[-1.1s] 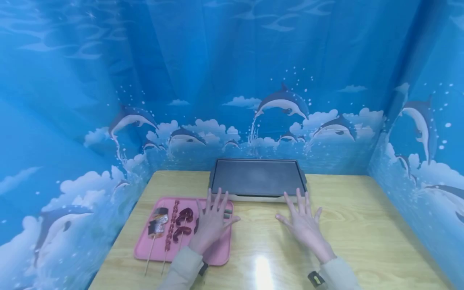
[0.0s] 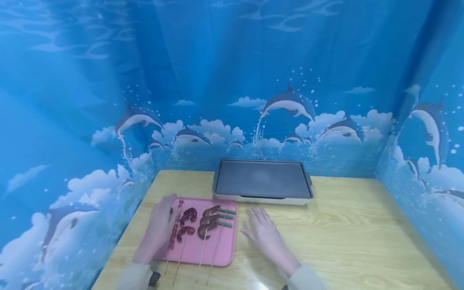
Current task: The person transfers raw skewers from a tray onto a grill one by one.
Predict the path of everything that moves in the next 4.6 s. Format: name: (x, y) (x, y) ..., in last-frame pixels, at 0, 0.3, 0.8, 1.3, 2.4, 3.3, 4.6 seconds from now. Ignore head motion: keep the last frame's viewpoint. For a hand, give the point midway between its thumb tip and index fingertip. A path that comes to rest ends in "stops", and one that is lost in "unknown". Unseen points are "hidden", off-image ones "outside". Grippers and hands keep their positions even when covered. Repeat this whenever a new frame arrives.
pink tray: (190, 232) (190, 232) (192, 231) (196, 231) (214, 233) (223, 235) (251, 236)
fish chunk skewer: (162, 222) (162, 222) (162, 222) (166, 223) (183, 226) (190, 227) (217, 228)
thin red meat skewer: (175, 226) (175, 226) (175, 226) (180, 227) (197, 229) (206, 230) (232, 231)
octopus tentacle skewer: (186, 225) (186, 225) (186, 225) (191, 226) (208, 227) (217, 228) (245, 230)
shrimp skewer: (207, 223) (207, 223) (207, 223) (212, 223) (230, 224) (239, 225) (266, 227)
green vegetable skewer: (225, 218) (225, 218) (225, 218) (229, 219) (246, 220) (255, 220) (281, 222)
left hand: (177, 201) (162, 211) (156, 225) (159, 225) (169, 231) (178, 233) (205, 233)
right hand: (245, 219) (233, 230) unknown

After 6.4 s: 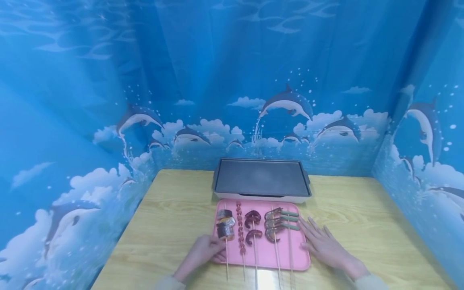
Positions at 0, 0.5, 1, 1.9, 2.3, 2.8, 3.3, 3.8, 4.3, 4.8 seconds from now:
fish chunk skewer: (225, 226) (225, 226) (224, 224) (227, 183) (227, 176) stops
left hand: (226, 248) (228, 251) (226, 250) (226, 203) (227, 192) (226, 190) (222, 194) (217, 191) (215, 209) (235, 247)

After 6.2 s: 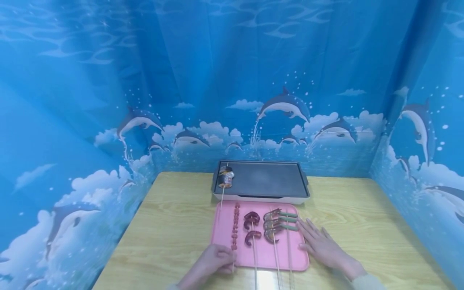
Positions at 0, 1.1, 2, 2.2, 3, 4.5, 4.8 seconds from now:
thin red meat skewer: (235, 228) (242, 199) (238, 175) (238, 178) stops
left hand: (235, 259) (240, 229) (240, 194) (238, 194) (237, 199) (248, 226) (253, 249)

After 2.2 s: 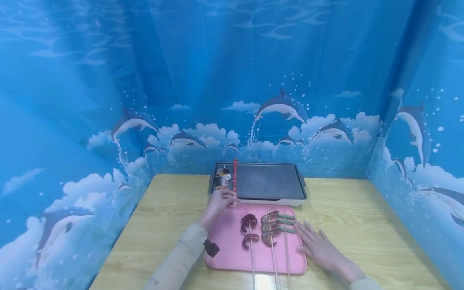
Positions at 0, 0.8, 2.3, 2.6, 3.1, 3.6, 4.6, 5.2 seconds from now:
octopus tentacle skewer: (249, 232) (249, 232) (249, 232) (249, 232) (250, 230) (250, 230) (249, 196) (245, 174)
left hand: (235, 197) (234, 202) (245, 229) (250, 252) (254, 261) (255, 261) (252, 227) (249, 198)

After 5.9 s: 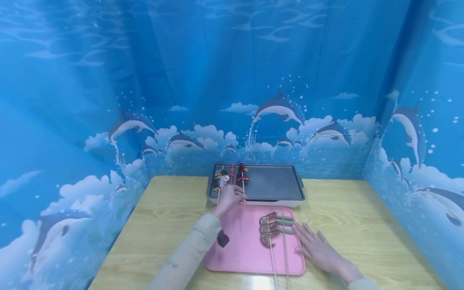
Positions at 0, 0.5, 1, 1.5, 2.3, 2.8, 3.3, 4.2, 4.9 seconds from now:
shrimp skewer: (268, 230) (268, 230) (268, 230) (268, 230) (268, 230) (268, 230) (268, 230) (268, 221) (267, 187)
left hand: (244, 195) (245, 196) (235, 184) (208, 195) (212, 226) (212, 227) unknown
right hand: (294, 237) (294, 237) (294, 237) (293, 237) (293, 236) (284, 237) (270, 258) (275, 253) (271, 214)

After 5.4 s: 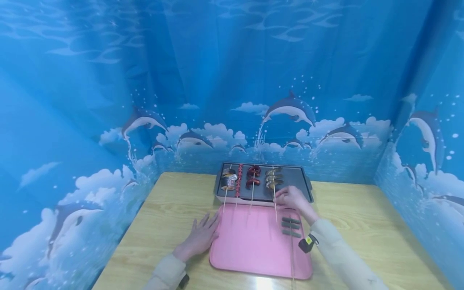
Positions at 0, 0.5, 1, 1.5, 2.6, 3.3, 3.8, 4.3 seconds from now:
green vegetable skewer: (291, 227) (291, 227) (291, 227) (291, 227) (291, 227) (297, 211) (298, 179) (295, 174)
right hand: (274, 200) (272, 197) (275, 199) (286, 192) (290, 256) (299, 243) (299, 205) (296, 194)

